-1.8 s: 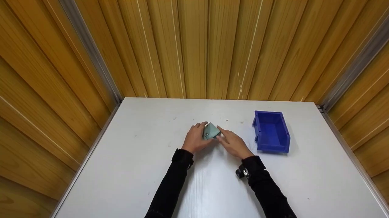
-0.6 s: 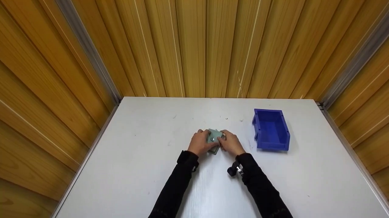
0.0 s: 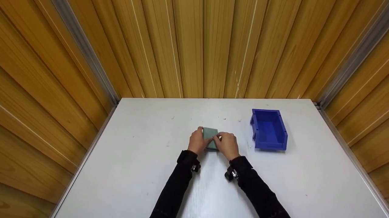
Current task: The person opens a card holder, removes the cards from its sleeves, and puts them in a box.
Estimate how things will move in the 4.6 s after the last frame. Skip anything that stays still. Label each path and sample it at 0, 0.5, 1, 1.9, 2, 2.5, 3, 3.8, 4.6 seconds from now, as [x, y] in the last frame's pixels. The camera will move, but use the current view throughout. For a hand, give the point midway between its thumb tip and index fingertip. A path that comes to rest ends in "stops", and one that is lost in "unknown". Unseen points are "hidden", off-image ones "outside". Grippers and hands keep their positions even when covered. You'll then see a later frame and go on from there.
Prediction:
mint green card holder: [210, 139] [212, 136] [212, 133] [213, 134] [213, 137] [212, 138] [210, 140] [211, 137] [202, 140]
left hand: [211, 135] [213, 131] [214, 131] [216, 131] [214, 132] [209, 132] [208, 135] [215, 134] [193, 135]
right hand: [218, 139] [218, 140] [220, 139] [223, 140] [227, 141] [230, 142] stops

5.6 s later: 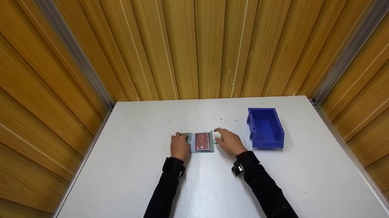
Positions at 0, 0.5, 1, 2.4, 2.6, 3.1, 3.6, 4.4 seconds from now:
red VIP card: [202, 141] [202, 141] [202, 141] [202, 141] [202, 141] [202, 141] [200, 141] [184, 141]
left hand: [190, 141] [191, 141] [198, 142] [197, 142] [197, 142] [199, 141] [197, 141] [182, 140]
right hand: [219, 137] [208, 142] stops

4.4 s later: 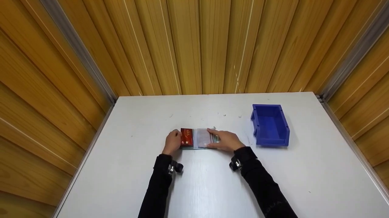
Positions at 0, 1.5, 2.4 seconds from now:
red VIP card: [187, 137] [204, 131] [231, 117]
left hand: [185, 136] [202, 131] [199, 137]
right hand: [210, 140] [210, 128] [239, 116]

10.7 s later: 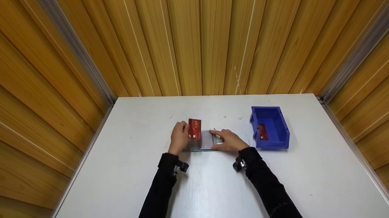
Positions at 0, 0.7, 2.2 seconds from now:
red VIP card: [194, 129] [200, 130] [267, 117]
left hand: [192, 129] [198, 131] [201, 142]
right hand: [214, 142] [209, 125] [276, 114]

